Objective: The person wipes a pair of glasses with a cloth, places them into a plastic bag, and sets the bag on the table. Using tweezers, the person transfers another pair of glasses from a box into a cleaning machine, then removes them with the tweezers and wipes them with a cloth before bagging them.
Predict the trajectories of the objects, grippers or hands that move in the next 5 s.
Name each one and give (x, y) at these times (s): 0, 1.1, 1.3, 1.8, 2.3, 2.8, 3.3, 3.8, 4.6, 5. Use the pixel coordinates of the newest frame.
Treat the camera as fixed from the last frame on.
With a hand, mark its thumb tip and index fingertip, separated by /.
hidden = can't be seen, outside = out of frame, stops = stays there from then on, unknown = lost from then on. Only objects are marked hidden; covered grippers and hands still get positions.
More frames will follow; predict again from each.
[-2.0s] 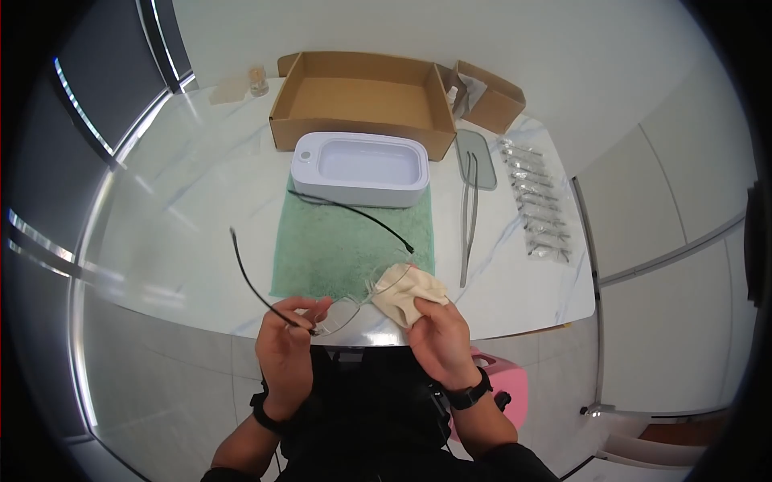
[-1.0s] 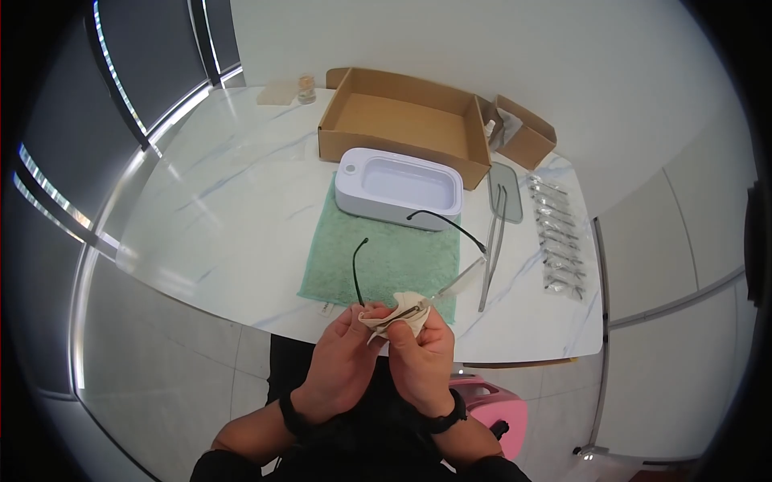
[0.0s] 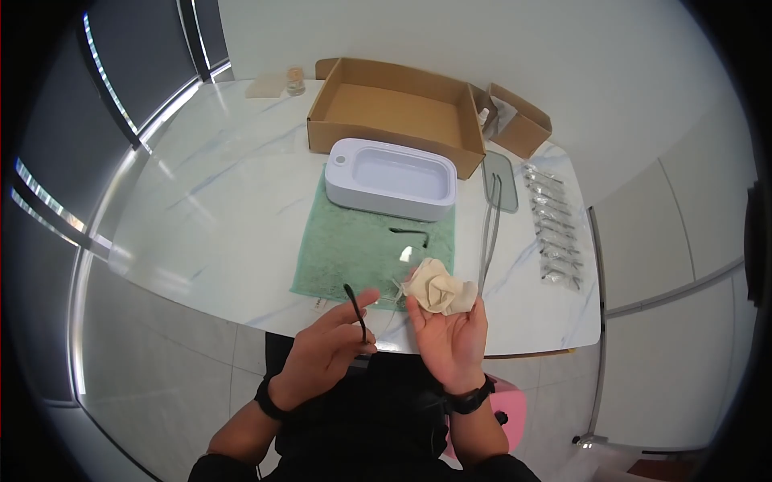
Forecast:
glasses with black arms: (396, 293) (416, 316) (418, 313) (399, 314) (397, 305) (404, 321) (400, 314) (394, 321) stops
cream cleaning cloth: (439, 289) (427, 286) (438, 281) (413, 294) (435, 307) (417, 297) (424, 286) (452, 304) (461, 313) (443, 303)
left hand: (362, 340)/(365, 342) (372, 359)/(379, 354) (370, 360)/(378, 355) (357, 345)/(361, 344) (345, 337)/(348, 340) (360, 356)/(368, 356) (355, 353)/(358, 354) (330, 326)/(339, 330) (336, 321)/(352, 301) (358, 341)/(376, 325)
right hand: (469, 288)/(434, 267) (436, 280)/(423, 264) (447, 274)/(435, 257) (417, 298)/(413, 264) (441, 322)/(433, 274) (421, 299)/(424, 263) (438, 281)/(443, 248) (456, 304)/(455, 265) (428, 326)/(435, 304) (421, 310)/(427, 290)

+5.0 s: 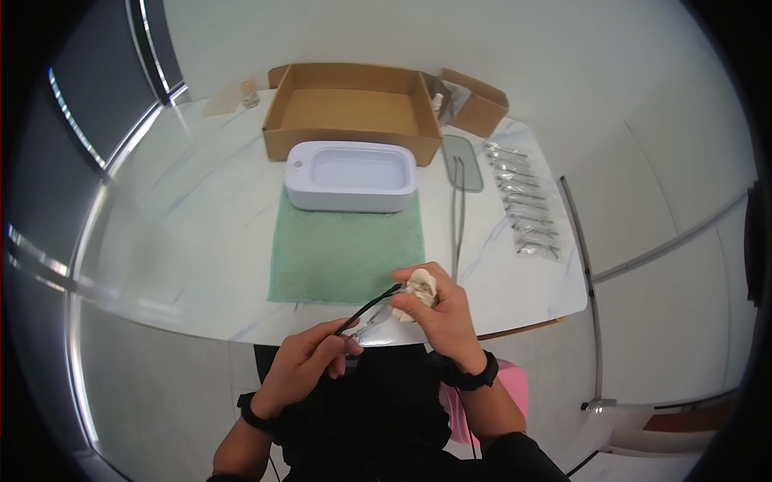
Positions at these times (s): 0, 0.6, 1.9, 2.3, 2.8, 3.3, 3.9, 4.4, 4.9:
glasses with black arms: (372, 316) (310, 286) (305, 299) (305, 296) (332, 304) (327, 340) (375, 278) (385, 265) (380, 263)
cream cleaning cloth: (419, 290) (484, 232) (497, 106) (494, 115) stops
clear plastic bag: hidden hidden hidden hidden hidden hidden (226, 161) (237, 156) (242, 201)
left hand: (337, 339)/(353, 321) (285, 313)/(305, 301) (282, 309)/(297, 304) (286, 307)/(298, 298) (295, 304)/(330, 305) (288, 328)/(316, 335) (225, 163)/(229, 150) (225, 171)/(231, 142) (234, 201)/(239, 189)
right hand: (394, 299)/(397, 279) (501, 214)/(478, 207) (510, 80)/(516, 80) (509, 79)/(506, 70) (387, 300)/(361, 264) (370, 352)/(352, 321) (409, 308)/(412, 271) (422, 296)/(428, 262) (414, 294)/(420, 260)

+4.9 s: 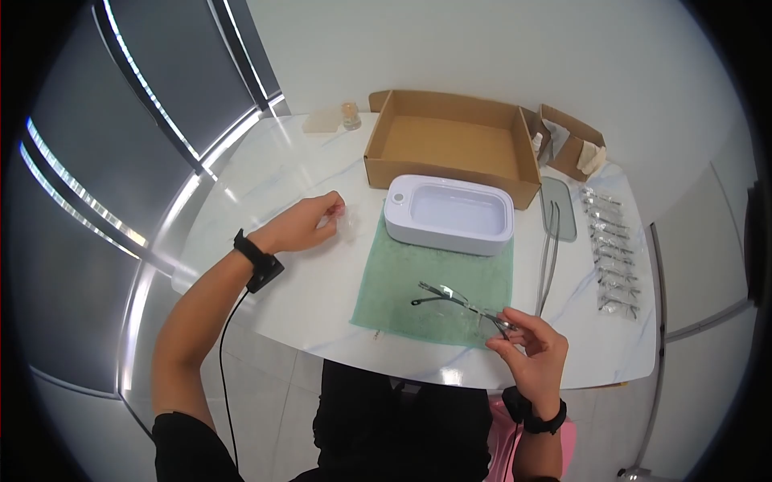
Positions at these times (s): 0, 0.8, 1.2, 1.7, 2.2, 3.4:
glasses with black arms: (466, 308) (460, 305) (450, 320) (446, 313) (454, 314) (614, 325)
clear plastic bag: (339, 224) (384, 285) (410, 312) (442, 311) (453, 317) (610, 325)
left hand: (331, 224)/(337, 212) (395, 318)/(391, 266) (410, 331)/(415, 292) (439, 328)/(449, 297) (450, 345)/(459, 294) (367, 356)/(373, 321)
right hand: (491, 343)/(504, 311) (488, 347)/(507, 322) (479, 347)/(491, 316) (468, 332)/(494, 300) (486, 317)/(495, 294) (628, 339)/(630, 326)

